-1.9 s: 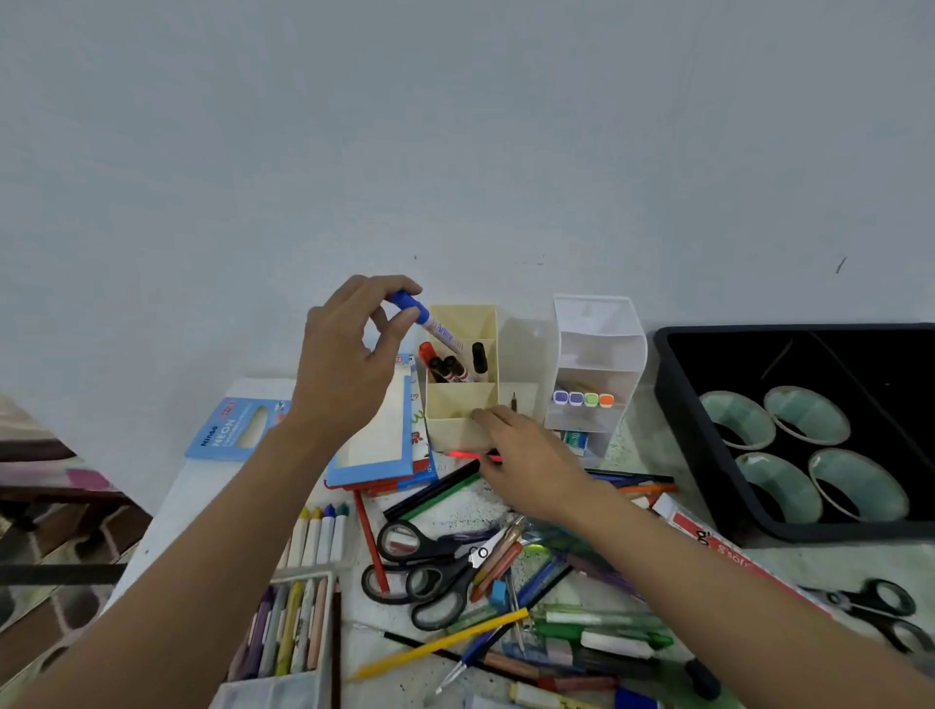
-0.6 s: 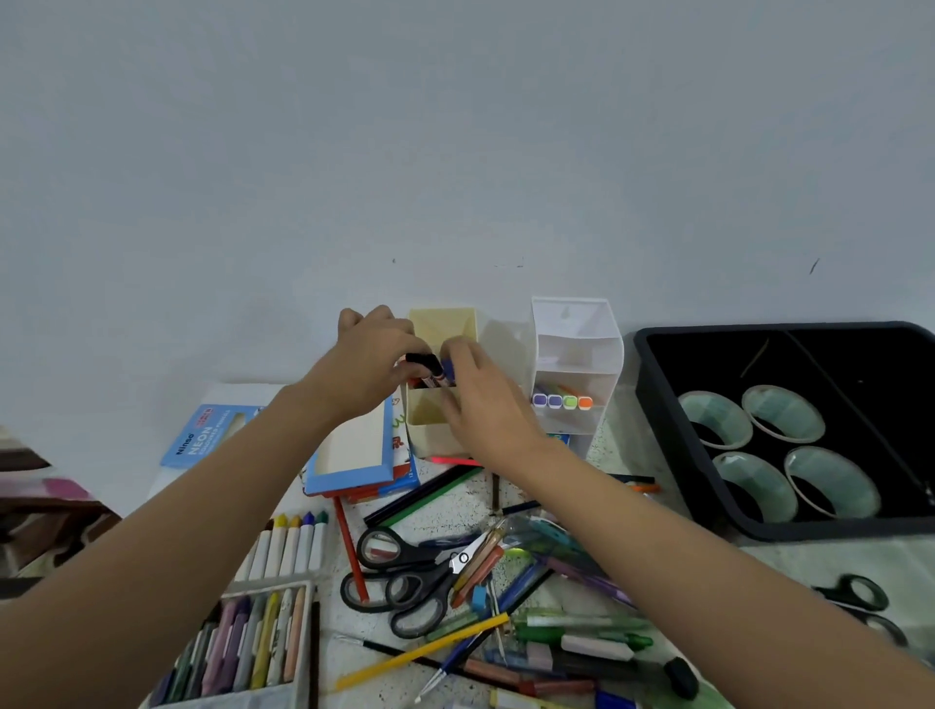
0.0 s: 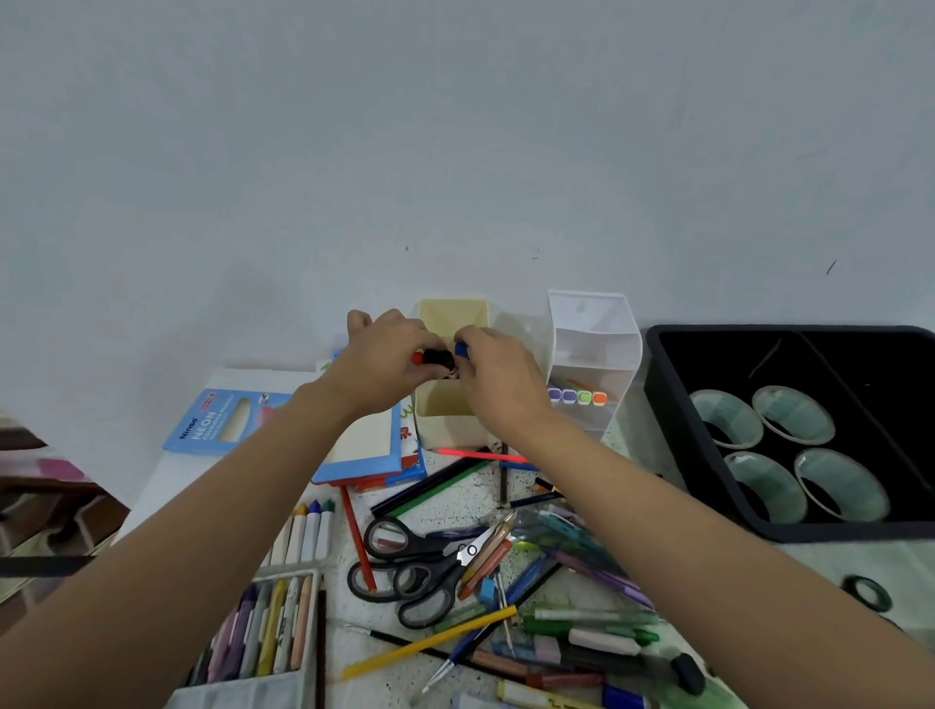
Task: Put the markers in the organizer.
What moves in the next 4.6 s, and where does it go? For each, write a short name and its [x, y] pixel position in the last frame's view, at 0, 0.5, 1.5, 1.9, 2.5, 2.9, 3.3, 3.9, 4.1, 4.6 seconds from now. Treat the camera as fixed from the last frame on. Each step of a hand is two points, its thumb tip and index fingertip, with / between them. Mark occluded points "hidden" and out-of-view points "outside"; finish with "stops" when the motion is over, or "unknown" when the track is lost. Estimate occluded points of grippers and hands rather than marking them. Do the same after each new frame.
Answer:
pink highlighter marker: hidden hidden [608, 583] [608, 583] [615, 598] [598, 554] [524, 457] [547, 386] [553, 388] [561, 376]
pale lilac highlighter marker: hidden hidden [618, 607] [618, 607] [608, 557] [603, 528] [573, 508] [659, 439] [689, 392] [636, 404]
left hand: [452, 354]/[452, 353] [511, 496]/[511, 495] [550, 612]/[551, 603] [570, 583]/[593, 565] [600, 593]/[592, 574] [584, 547]/[585, 542] [511, 420]/[518, 425] [563, 380]/[560, 412] [572, 395]/[575, 393] [571, 375]/[582, 363]
right hand: [465, 353]/[461, 350] [544, 498]/[531, 498] [631, 613]/[630, 612] [649, 598]/[629, 593] [654, 598]/[643, 597] [617, 521]/[605, 525] [577, 510]/[587, 506] [638, 416]/[654, 387] [671, 382]/[679, 370] [620, 408]/[632, 405]

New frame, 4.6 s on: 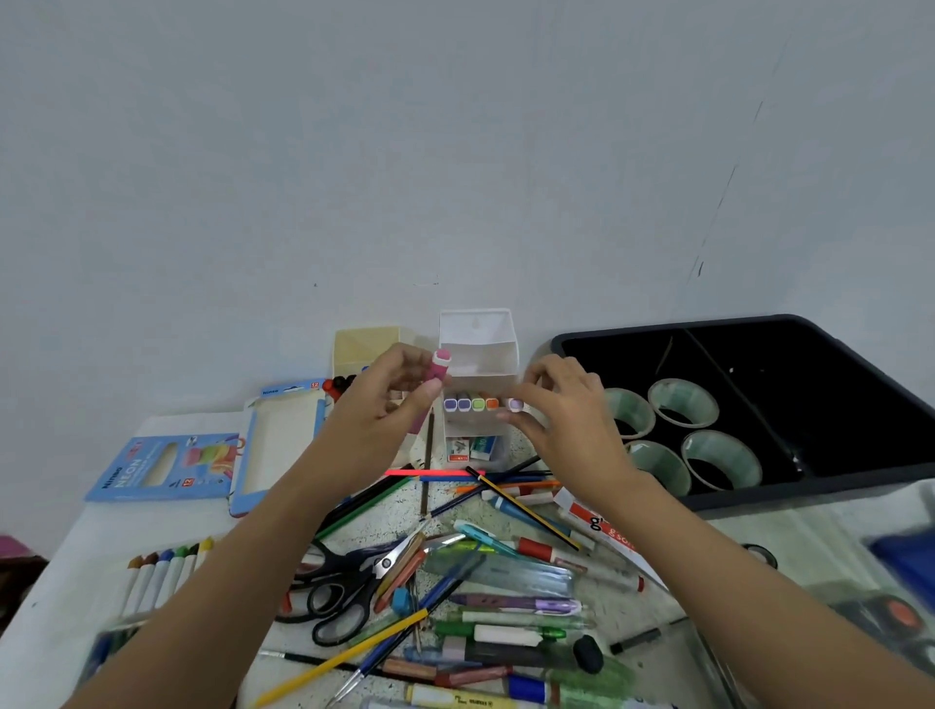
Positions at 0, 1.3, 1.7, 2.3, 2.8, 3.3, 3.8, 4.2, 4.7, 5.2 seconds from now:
pink highlighter marker: [431, 383] [452, 394] stops
pink patterned lead case: [475, 651] [475, 651] [475, 651] [475, 651] [475, 651] [475, 651] [475, 651] [494, 655] [524, 638] [536, 592]
left hand: [437, 381]/[445, 369] [446, 392]/[459, 385] [457, 405]/[445, 397] [449, 398]/[455, 386] [441, 418]/[450, 397] [465, 642]/[468, 625] [487, 635]/[483, 630] [489, 658]/[480, 635] [483, 612]/[479, 622] [540, 547]/[530, 541]
right hand: [509, 410]/[517, 406] [497, 407]/[499, 397] [497, 406]/[499, 395] [504, 407]/[497, 391] [518, 433]/[504, 396] [507, 596]/[504, 599] [520, 602]/[513, 602] [518, 630]/[511, 609] [540, 612]/[537, 613] [581, 599]/[573, 595]

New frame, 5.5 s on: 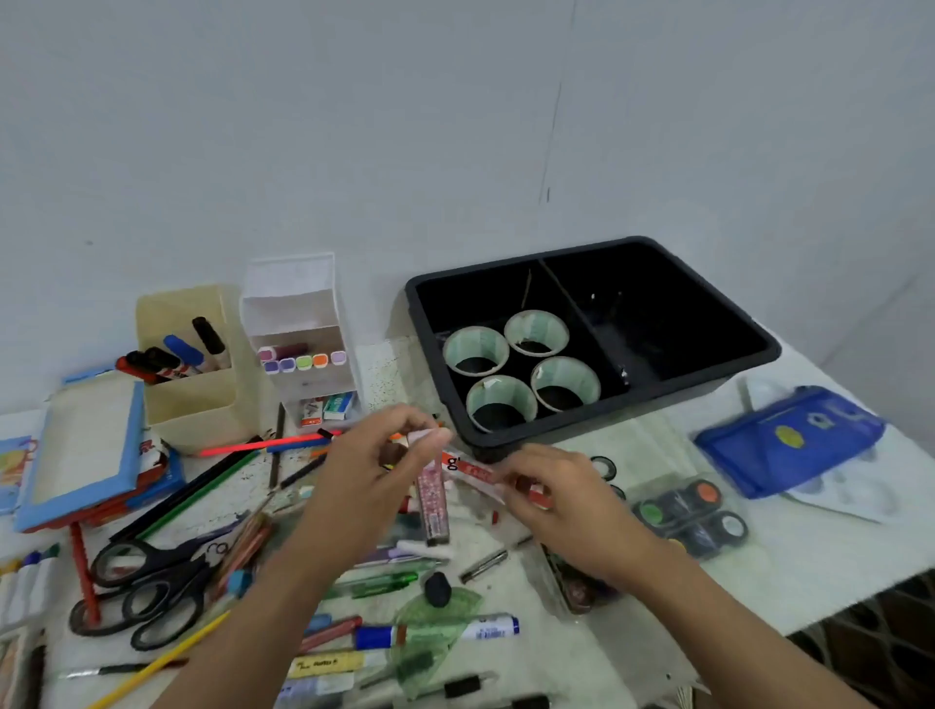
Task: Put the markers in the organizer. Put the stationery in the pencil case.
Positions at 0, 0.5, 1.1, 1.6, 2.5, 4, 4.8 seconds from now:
pink patterned lead case: [431, 490] [595, 441] [618, 453] [467, 410] [276, 445] [444, 495] [409, 457]
blue zip pencil case: [789, 441] [819, 434] [842, 433] [701, 463] [408, 547] [451, 485] [394, 446]
left hand: [447, 434]/[444, 448] [598, 392]/[586, 402] [599, 389]/[589, 407] [443, 387]/[449, 411] [274, 407]/[290, 379] [361, 505]/[428, 455] [281, 488]/[351, 433]
right hand: [499, 489]/[490, 486] [748, 424]/[708, 418] [751, 415]/[737, 421] [601, 432]/[572, 422] [360, 523]/[375, 507] [603, 452]/[596, 448] [505, 493]/[480, 483]

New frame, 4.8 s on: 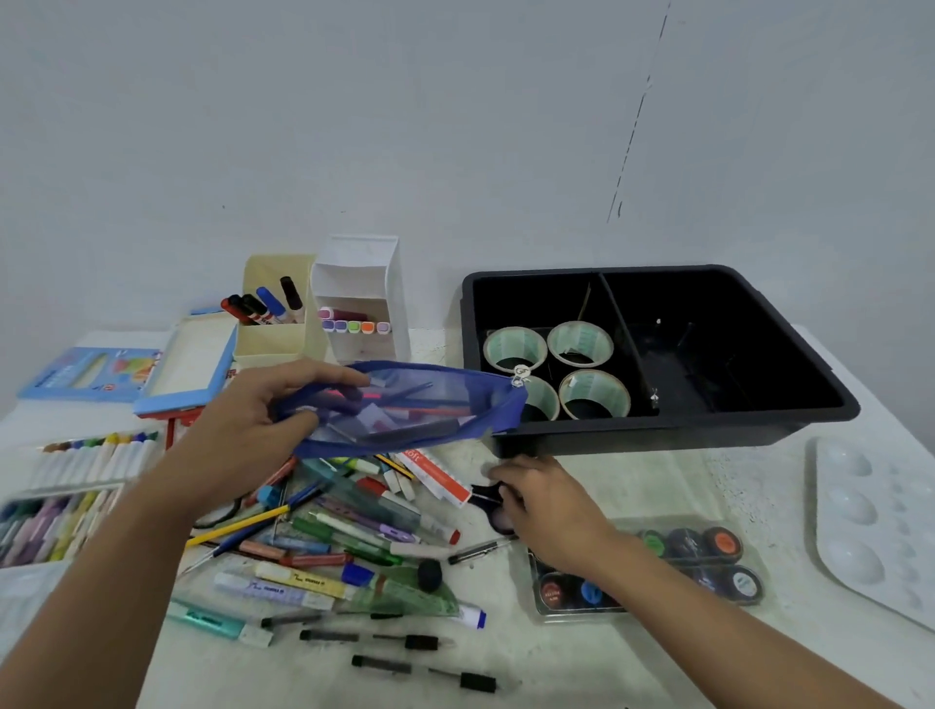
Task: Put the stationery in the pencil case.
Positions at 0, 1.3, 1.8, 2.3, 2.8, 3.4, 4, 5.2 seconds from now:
blue zip pencil case: [402, 408] [589, 483] [621, 492] [636, 499] [636, 499] [636, 499] [636, 499] [611, 490]
red and white rulers: [431, 472] [431, 472] [422, 462] [405, 450] [271, 372] [292, 417] [317, 387] [651, 463]
yellow and black striped pencil: [394, 466] [394, 466] [386, 459] [378, 453] [369, 446] [365, 446] [405, 429] [627, 499]
left hand: [302, 417]/[363, 384] [565, 472]/[587, 453] [408, 453]/[439, 437] [400, 447]/[402, 444] [290, 381]/[289, 372] [333, 410]/[330, 397] [348, 386]/[347, 377] [602, 453]/[586, 433]
right hand: [505, 485]/[487, 471] [651, 477]/[646, 464] [555, 478]/[555, 479] [450, 457]/[437, 459] [390, 449]/[396, 445] [392, 431]/[383, 431] [441, 440]/[438, 446] [661, 512]/[656, 507]

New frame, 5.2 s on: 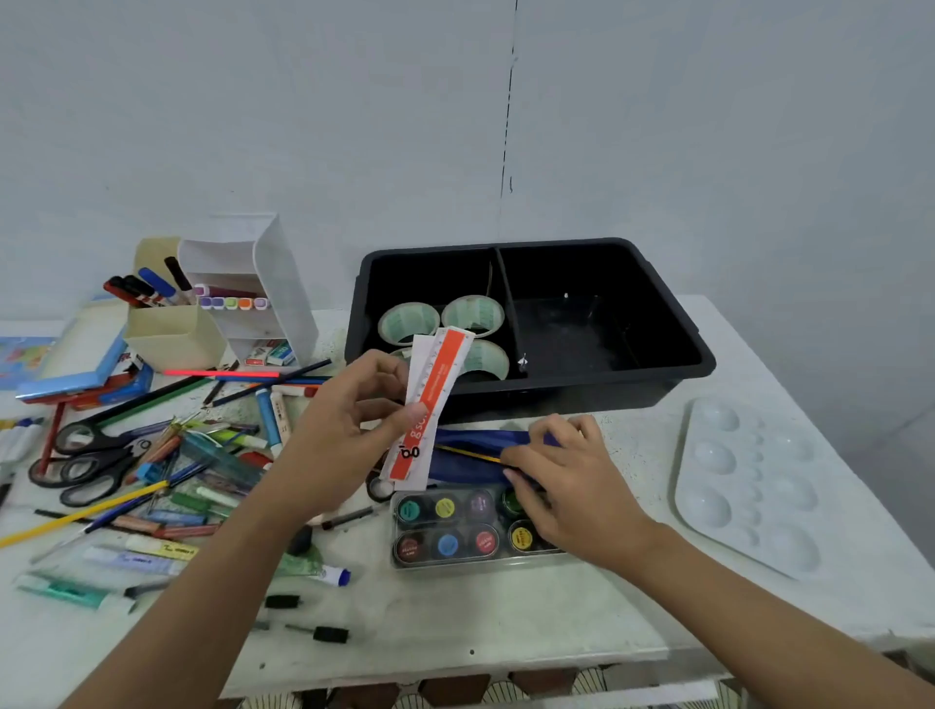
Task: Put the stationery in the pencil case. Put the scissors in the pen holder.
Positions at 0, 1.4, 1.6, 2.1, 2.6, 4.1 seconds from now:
blue zip pencil case: [497, 455] [489, 449] [502, 449] [537, 459] stops
red and white rulers: [428, 406] [473, 455] hidden hidden hidden hidden
yellow and black striped pencil: [479, 456] [477, 446] [444, 457] hidden hidden hidden
small black scissors: [380, 487] [380, 487] [380, 487] [380, 487] [353, 473] [143, 376]
left hand: [424, 407]/[416, 390] [402, 430]/[418, 423] [327, 447]/[341, 440] [333, 466]/[347, 455] [273, 445]/[286, 441] [66, 449]/[81, 448]
right hand: [512, 467]/[509, 463] [536, 441]/[526, 444] [481, 444]/[479, 456] [364, 452]/[367, 459] [319, 473]/[340, 461] [100, 384]/[115, 354]

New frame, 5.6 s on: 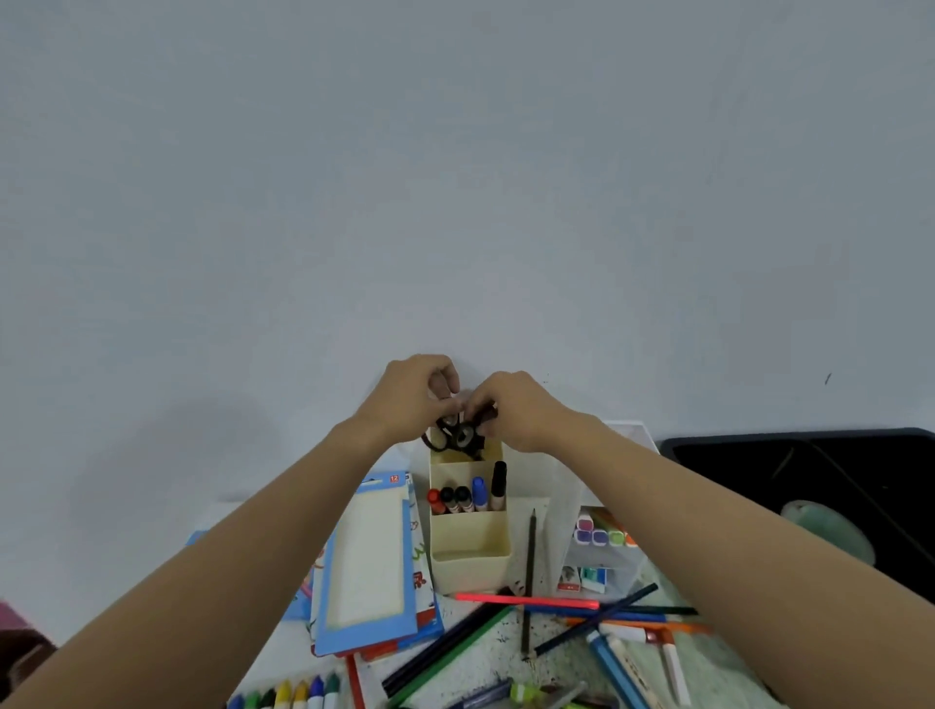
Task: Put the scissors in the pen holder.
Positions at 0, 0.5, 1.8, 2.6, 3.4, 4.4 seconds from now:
small black scissors: [475, 431] [481, 454] [481, 454] [481, 454] [481, 454] hidden
small black scissors: [446, 434] [455, 453] [455, 453] [455, 453] [455, 453] hidden
large black-handled scissors: outside outside outside [484, 337] [425, 399] [445, 442]
left hand: [463, 403]/[453, 395] [459, 433]/[472, 423] outside/[434, 691] [443, 562]/[443, 561] [446, 563]/[444, 565] [449, 562]/[444, 574]
right hand: [486, 424]/[468, 420] [503, 415]/[486, 411] outside [488, 343]/[503, 324] [424, 399]/[434, 381] [456, 418]/[442, 420]

